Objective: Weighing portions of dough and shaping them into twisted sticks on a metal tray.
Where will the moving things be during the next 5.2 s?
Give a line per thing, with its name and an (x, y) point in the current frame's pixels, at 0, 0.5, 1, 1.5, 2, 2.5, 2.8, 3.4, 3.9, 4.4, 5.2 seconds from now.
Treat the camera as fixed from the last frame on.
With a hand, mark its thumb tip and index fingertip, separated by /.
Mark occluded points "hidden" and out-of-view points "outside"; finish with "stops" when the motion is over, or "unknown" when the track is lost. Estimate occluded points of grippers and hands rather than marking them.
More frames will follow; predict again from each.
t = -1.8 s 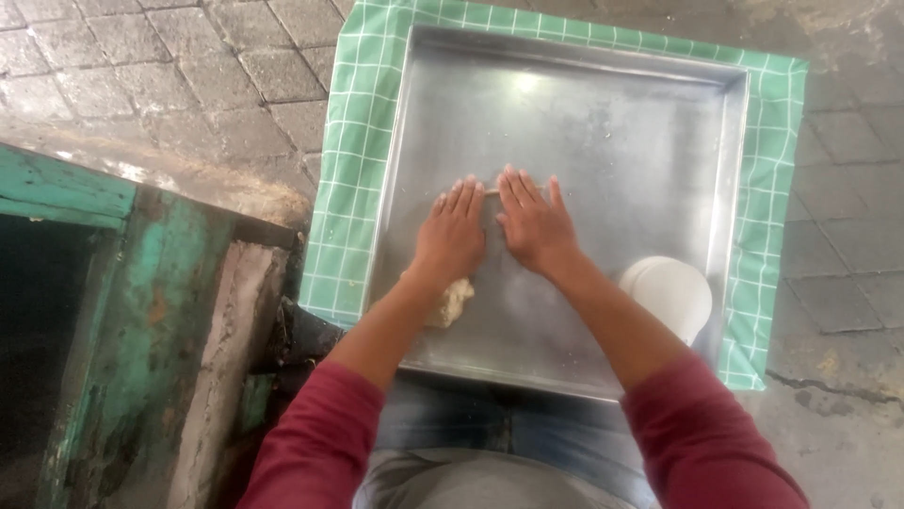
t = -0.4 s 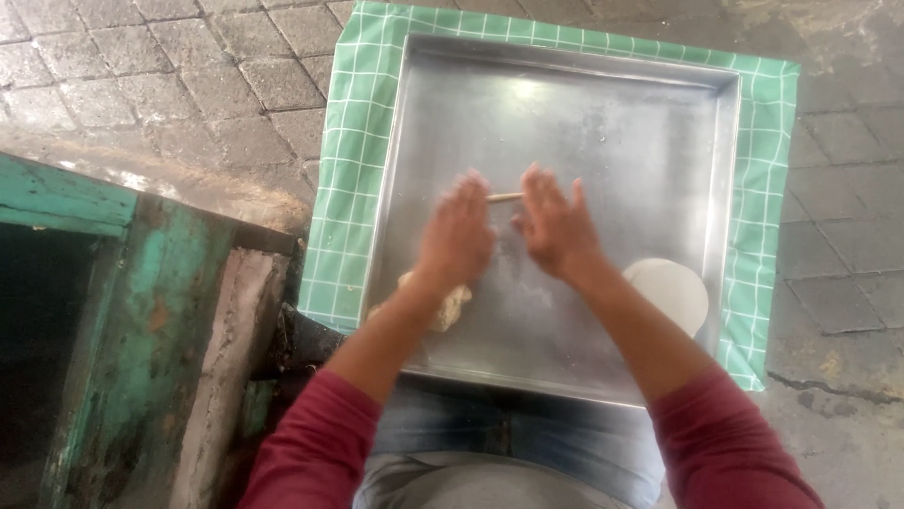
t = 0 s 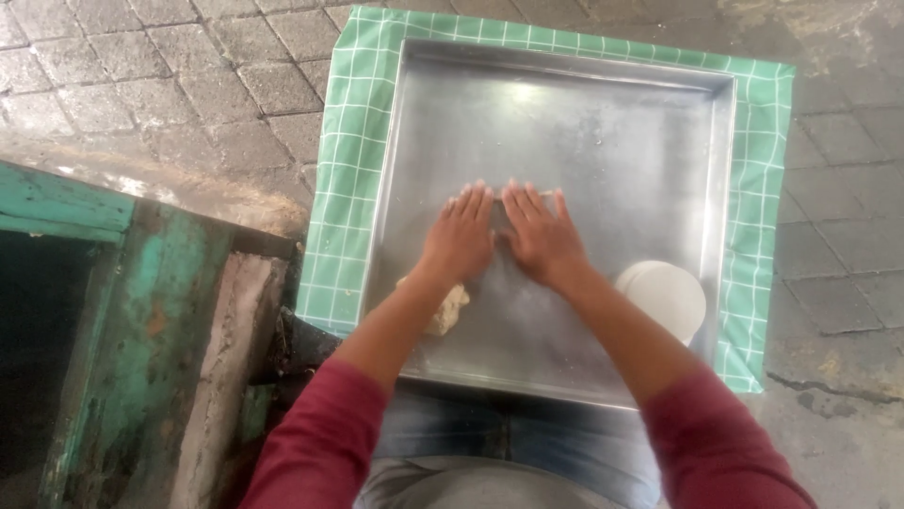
dough rope / twisted dough stick: (499, 197) (503, 203) (507, 202) (490, 189) (490, 187) (496, 194) (504, 192) (508, 191) (504, 194) (504, 213) (513, 235)
left hand: (490, 233)/(489, 193) (488, 247)/(486, 210) (486, 248)/(480, 205) (486, 227)/(483, 189) (475, 224)/(476, 186) (482, 234)/(476, 195) (482, 230)/(475, 190) (455, 207)/(452, 181) (460, 211)/(456, 225) (493, 227)/(494, 241) (505, 217)/(503, 221)
right hand: (502, 231)/(503, 195) (513, 248)/(521, 205) (516, 246)/(533, 199) (492, 216)/(493, 182) (489, 211)/(497, 176) (503, 222)/(516, 183) (516, 221)/(530, 182) (564, 200)/(564, 172) (538, 207)/(543, 207) (517, 227)/(516, 223) (528, 243)/(528, 237)

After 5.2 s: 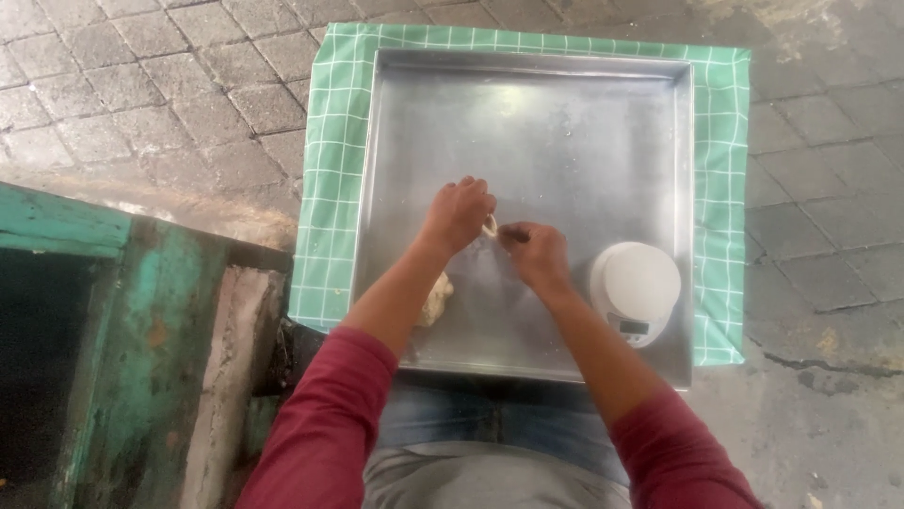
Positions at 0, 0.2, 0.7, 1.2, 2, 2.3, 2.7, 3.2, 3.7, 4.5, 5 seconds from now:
dough rope / twisted dough stick: (490, 226) (498, 235) (501, 256) (506, 266) (505, 278) (503, 281) (506, 283) (503, 285) (502, 284) (504, 287) (513, 272)
left hand: (482, 210)/(482, 214) (485, 223)/(486, 224) (484, 255)/(477, 257) (488, 267)/(489, 262) (487, 274)/(482, 275) (487, 280)/(482, 279) (482, 284)/(479, 280) (480, 287)/(479, 283) (480, 286)/(479, 285) (478, 287)/(473, 288) (485, 273)/(482, 278)
right hand: (504, 232)/(505, 227) (518, 246)/(518, 241) (524, 260)/(522, 259) (523, 266)/(526, 264) (525, 272)/(526, 271) (525, 280)/(526, 280) (527, 282)/(528, 281) (524, 283)/(527, 283) (526, 292)/(527, 289) (524, 285)/(533, 293) (530, 269)/(546, 278)

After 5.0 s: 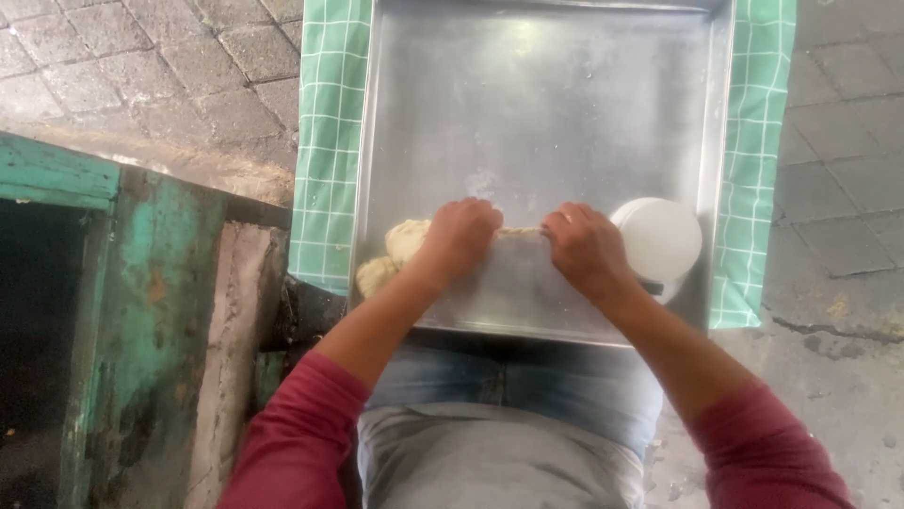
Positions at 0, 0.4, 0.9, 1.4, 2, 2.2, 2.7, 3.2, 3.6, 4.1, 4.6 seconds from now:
dough rope / twisted dough stick: (521, 230) (545, 100) (553, 52) (555, 47) (552, 50) (553, 50) (551, 59) stops
large dough lump: (408, 242) (408, 242) (408, 242) (408, 242) (408, 242) (408, 242) (408, 242) (408, 242) (427, 251) (424, 245) (418, 241)
left hand: (492, 231)/(489, 236) (514, 97)/(514, 101) (526, 56)/(523, 55) (524, 57)/(516, 54) (525, 54)/(529, 47) (523, 54)/(527, 51) (512, 53)/(518, 41) (469, 243)/(456, 204) (453, 263)/(445, 229) (443, 242)/(439, 230) (449, 235)/(437, 225)
right hand: (540, 226)/(557, 237) (568, 98)/(583, 106) (576, 53)/(587, 61) (588, 51)/(587, 52) (585, 58)/(587, 54) (586, 58)/(587, 58) (605, 41)/(602, 36) (481, 278)/(482, 265) (468, 309)/(468, 302) (475, 291)/(474, 275) (442, 239)/(445, 221)

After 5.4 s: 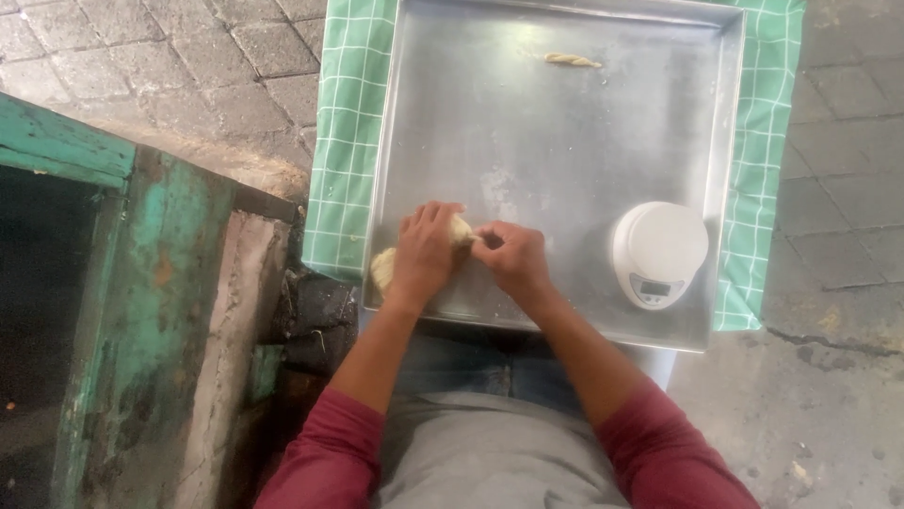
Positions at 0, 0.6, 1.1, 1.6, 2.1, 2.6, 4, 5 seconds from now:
small dough portion: hidden (534, 272) (529, 270) (535, 273) (614, 259) (685, 252) (680, 244) (680, 244)
tiny dough scrap: hidden hidden hidden hidden (515, 261) (521, 267) (526, 280) (525, 280)
left hand: (454, 233)/(461, 213) (489, 240)/(490, 212) (531, 272)/(527, 269) (536, 277)/(536, 272) (515, 267)/(518, 262) (522, 271)/(524, 267) (532, 280)/(521, 280) (526, 284)/(519, 282)
right hand: (471, 239)/(476, 233) (532, 280)/(535, 271) (527, 277)/(532, 259) (529, 274)/(531, 266) (610, 256)/(614, 249) (661, 242)/(677, 241) (527, 279)/(533, 277) (681, 248)/(685, 253)

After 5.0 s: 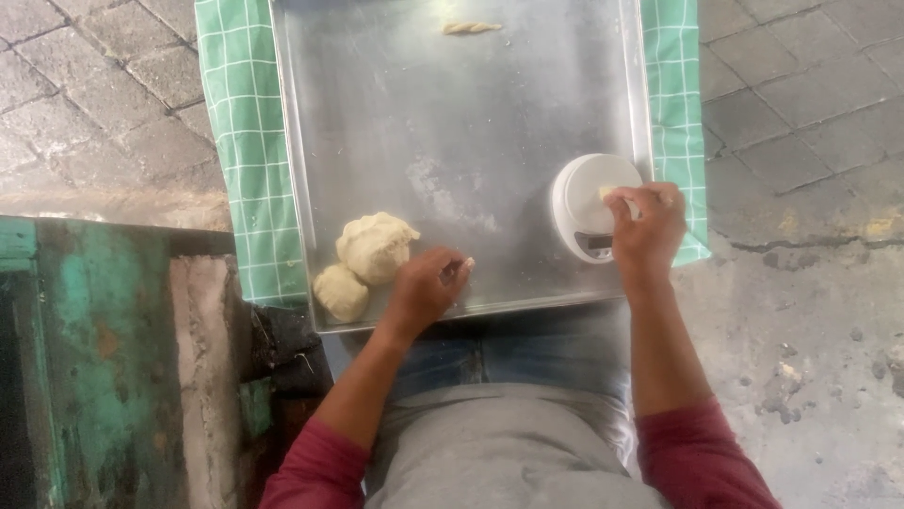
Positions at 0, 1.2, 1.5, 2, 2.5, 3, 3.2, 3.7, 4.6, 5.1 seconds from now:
small dough portion: (607, 194) (607, 194) (607, 194) (607, 194) (607, 194) (607, 194) (607, 194) (607, 194) (606, 192) (579, 195)
left hand: (470, 267)/(464, 266) (473, 263)/(469, 262) (467, 261)/(467, 259) (471, 271)/(472, 268) (467, 265)/(468, 262) (467, 265)/(467, 261) (471, 264)/(467, 261) (475, 265)/(455, 271) (377, 232)/(374, 238) (351, 228)/(354, 222)
right hand: (613, 195)/(618, 198) (466, 269)/(474, 254) (469, 272)/(474, 253) (471, 263)/(477, 263) (609, 196)/(606, 195) (611, 198)/(612, 199) (525, 248)/(524, 244) (474, 284)/(480, 274) (603, 198)/(617, 194) (583, 196)/(587, 191)

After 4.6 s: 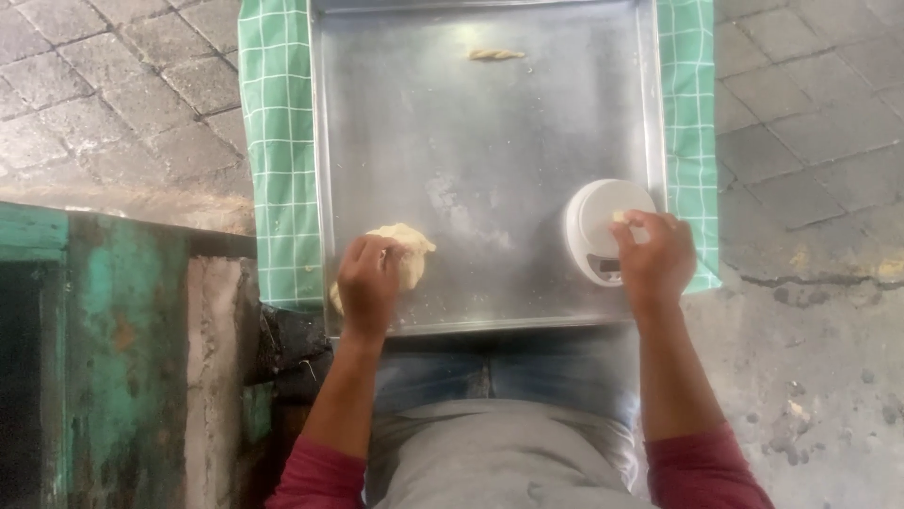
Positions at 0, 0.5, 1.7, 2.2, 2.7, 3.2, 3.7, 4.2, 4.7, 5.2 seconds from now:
small dough portion: (620, 218) (595, 220) (487, 269) (480, 267) (484, 273) (481, 272) (482, 268) (484, 271) (484, 264) (468, 269)
left hand: (396, 243)/(393, 249) (372, 238)/(375, 233) (491, 273)/(492, 252) (486, 269)/(483, 258) (492, 276)/(485, 270) (489, 273)/(486, 255) (491, 273)/(484, 259) (493, 278)/(487, 268) (491, 274)/(488, 257) (478, 272)/(476, 260)
right hand: (616, 223)/(630, 220) (598, 221)/(602, 216) (482, 266)/(478, 264) (477, 268)/(476, 263) (485, 270)/(476, 282) (475, 268)/(470, 276) (479, 266)/(479, 266) (487, 264)/(470, 280) (480, 266)/(471, 272) (465, 269)/(460, 268)

